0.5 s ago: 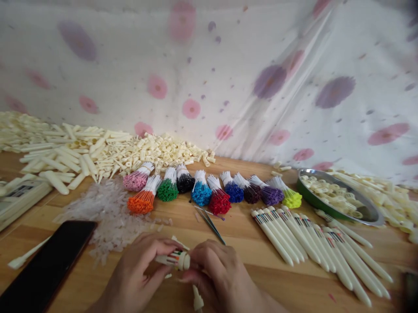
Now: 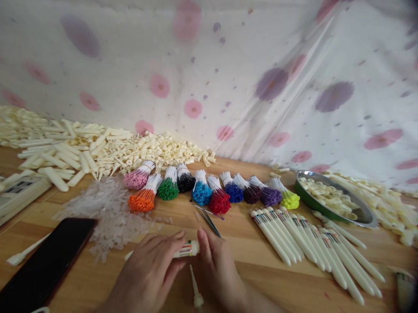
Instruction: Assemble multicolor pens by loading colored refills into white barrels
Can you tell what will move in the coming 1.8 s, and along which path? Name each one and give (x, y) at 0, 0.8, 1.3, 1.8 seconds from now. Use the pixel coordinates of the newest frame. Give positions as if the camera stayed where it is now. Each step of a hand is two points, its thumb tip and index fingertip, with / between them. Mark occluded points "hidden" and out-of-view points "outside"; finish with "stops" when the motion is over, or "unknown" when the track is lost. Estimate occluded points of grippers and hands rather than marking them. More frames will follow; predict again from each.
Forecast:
assembled white multicolor pen: (168, 251) (181, 246) (192, 246) (194, 243)
left hand: (177, 256)/(187, 243) (168, 252)/(166, 261) (177, 243)/(180, 272) (174, 256)/(185, 253)
right hand: (200, 231)/(195, 253) (209, 219)/(212, 245) (217, 209)/(225, 233) (212, 209)/(220, 233)

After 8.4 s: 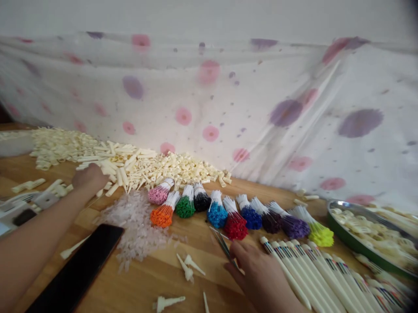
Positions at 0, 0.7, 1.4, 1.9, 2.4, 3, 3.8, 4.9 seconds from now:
white pen barrel: hidden (139, 223) (145, 230) (149, 235) (169, 264) (168, 267) (173, 282) (178, 283)
white slotted pen top: hidden hidden hidden hidden (191, 247) (189, 255) (190, 261) (192, 268)
left hand: (118, 166)/(116, 159) (144, 225)/(148, 216) (147, 229)/(151, 226) (153, 237)/(158, 232) (175, 265)/(183, 256) (177, 270)/(186, 264) (180, 264)/(182, 296) (191, 266)/(185, 295)
right hand: (233, 261)/(233, 262) (194, 253)/(189, 249) (177, 174)/(179, 169) (171, 174)/(172, 170) (192, 252)/(194, 241) (185, 258)/(194, 257) (193, 262)/(189, 254) (191, 256)/(204, 275)

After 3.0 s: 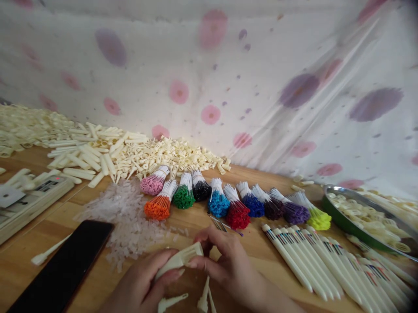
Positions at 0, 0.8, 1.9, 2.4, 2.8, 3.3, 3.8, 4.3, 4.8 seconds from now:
white pen barrel: (167, 267) (174, 290) (180, 287) (182, 279) (172, 273) (166, 272) (176, 261) (176, 251) (178, 251)
white slotted pen top: (191, 254) (193, 263) (196, 269) (195, 266) (199, 254) (200, 252) (200, 246) (196, 242) (198, 244)
left hand: (177, 270)/(187, 261) (182, 270)/(186, 302) (195, 269)/(188, 297) (195, 278)/(190, 293) (180, 252)/(183, 291) (177, 248)/(178, 290) (180, 248)/(183, 266) (183, 254)/(182, 254) (184, 250)/(176, 263)
right hand: (187, 260)/(197, 256) (197, 264)/(192, 255) (195, 256)/(208, 274) (192, 247)/(210, 269) (197, 252)/(207, 262) (200, 257)/(208, 260) (203, 248)/(207, 251) (203, 232)/(211, 250) (204, 229)/(215, 248)

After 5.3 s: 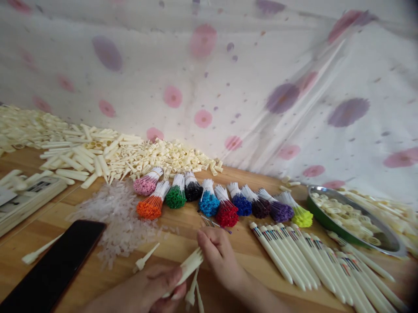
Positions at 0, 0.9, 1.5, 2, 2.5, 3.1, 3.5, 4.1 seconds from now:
white pen barrel: (178, 277) (172, 256) (135, 225) (116, 214) (123, 216) (127, 221) (131, 213) (152, 236)
white slotted pen top: (195, 259) (182, 245) (144, 215) (121, 201) (127, 203) (132, 191) (139, 184) (167, 229)
pink pen refill: hidden hidden hidden hidden hidden (159, 178) (160, 184) (193, 222)
white pen plunger: (146, 258) (146, 258) (146, 258) (167, 251) (173, 244) stops
right hand: (197, 232)/(211, 254) (184, 220)/(198, 238) (152, 193)/(158, 203) (143, 185)/(145, 181) (157, 186)/(157, 182) (159, 186)/(159, 182) (173, 192)/(167, 191) (219, 218)/(217, 217)

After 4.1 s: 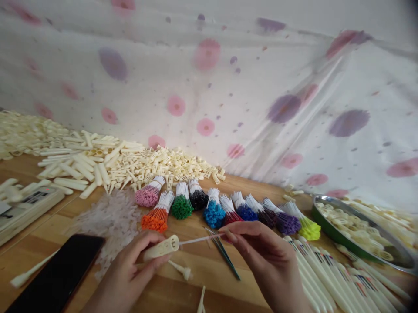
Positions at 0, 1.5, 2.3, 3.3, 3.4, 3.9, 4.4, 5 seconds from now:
white pen barrel: (155, 252) (162, 258) (161, 259) (165, 261) (165, 261) (157, 280) (162, 270) (165, 285)
white slotted pen top: (171, 244) (178, 251) (178, 251) (181, 255) (182, 255) (169, 283) (176, 266) (180, 279)
pink pen refill: (201, 239) (189, 247) (177, 251) hidden hidden hidden hidden hidden
left hand: (165, 255)/(166, 247) (171, 260)/(174, 256) (171, 261)/(174, 256) (164, 261)/(174, 249) (162, 261)/(175, 250) (153, 272)/(174, 265) (152, 262)/(165, 264) (169, 282)/(177, 286)
right hand: (229, 235)/(227, 234) (204, 242)/(208, 240) (192, 254)/(188, 248) (192, 248)/(185, 262) (189, 249)/(186, 264) (180, 291)/(173, 299) (174, 283)/(168, 282) (190, 274)/(182, 284)

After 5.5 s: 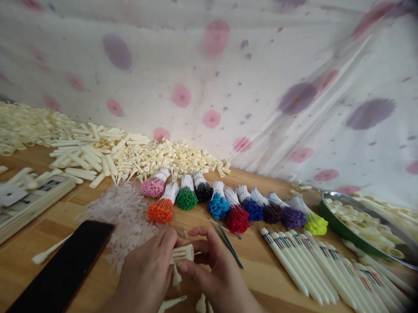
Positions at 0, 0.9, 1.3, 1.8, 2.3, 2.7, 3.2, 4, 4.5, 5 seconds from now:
white pen barrel: (170, 257) (170, 266) (172, 272) (173, 266) (170, 254) (172, 247) (147, 228) (151, 243) stops
white slotted pen top: (185, 254) (183, 261) (186, 269) (186, 264) (182, 252) (184, 243) (154, 216) (149, 212) stops
left hand: (162, 253)/(175, 250) (169, 267)/(183, 261) (169, 276)/(185, 270) (162, 254)/(178, 251) (157, 243)/(171, 242) (160, 240)/(175, 238) (157, 227)/(153, 225) (163, 215)/(160, 215) stops
right hand: (179, 263)/(188, 244) (202, 258)/(188, 266) (201, 262)/(193, 279) (192, 263)/(187, 273) (194, 268)/(190, 260) (195, 255)/(190, 248) (198, 216)/(206, 228) (172, 210)/(172, 214) (170, 212)/(173, 217) (174, 214)/(176, 219)

